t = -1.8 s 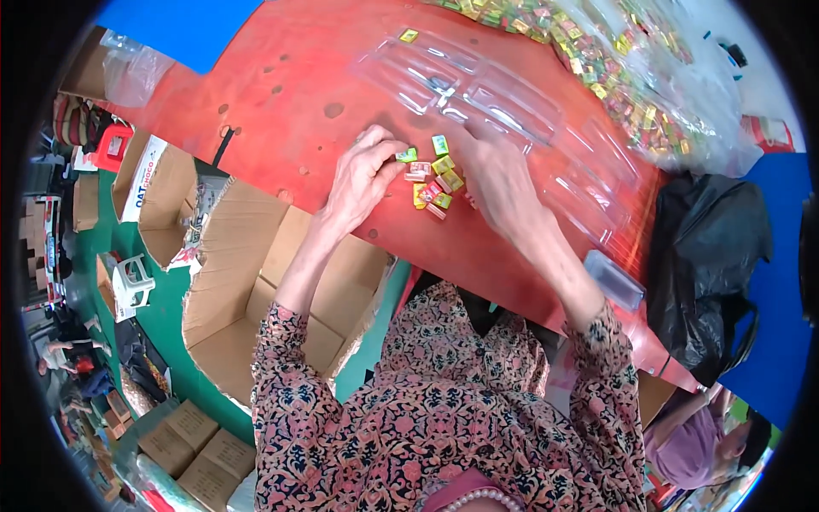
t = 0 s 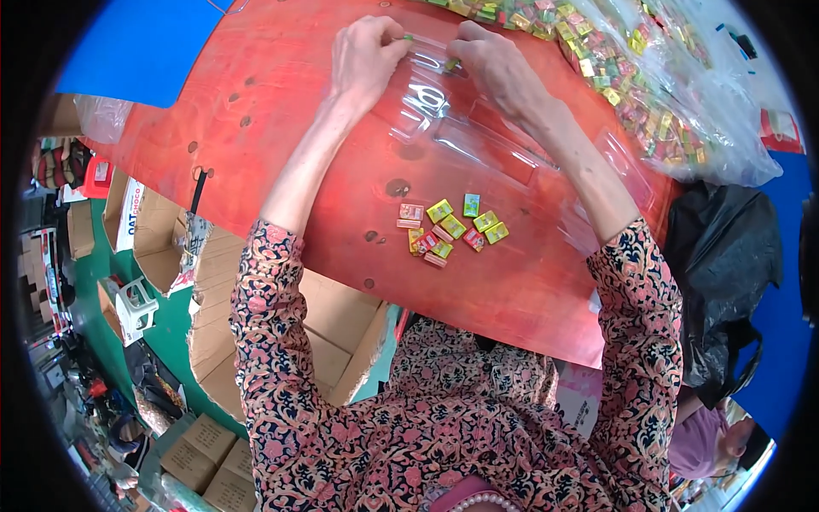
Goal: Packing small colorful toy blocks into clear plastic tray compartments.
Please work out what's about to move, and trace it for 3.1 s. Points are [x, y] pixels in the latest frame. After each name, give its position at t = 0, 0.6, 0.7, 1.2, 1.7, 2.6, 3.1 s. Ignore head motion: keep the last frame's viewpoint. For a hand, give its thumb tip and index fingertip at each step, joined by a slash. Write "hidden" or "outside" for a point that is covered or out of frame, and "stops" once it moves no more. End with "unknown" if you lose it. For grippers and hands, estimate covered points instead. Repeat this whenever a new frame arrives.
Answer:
green toy block: [408, 38] [376, 38] [375, 38] [375, 41] [376, 40] [358, 41] [362, 45]
clear plastic compartment tray: [471, 108] [454, 107] [454, 107] [455, 107] [455, 106] [447, 102] [447, 105]
left hand: [408, 44]/[401, 36] [378, 41]/[372, 31] [378, 43]/[373, 33] [378, 44]/[375, 31] [379, 44]/[376, 30] [352, 50]/[349, 41] [354, 54]/[355, 42]
right hand: [468, 61]/[451, 51] [451, 61]/[451, 54] [457, 61]/[458, 54] [460, 62]/[461, 57] [458, 64]/[462, 61] [397, 39]/[388, 33] [393, 37]/[382, 34]

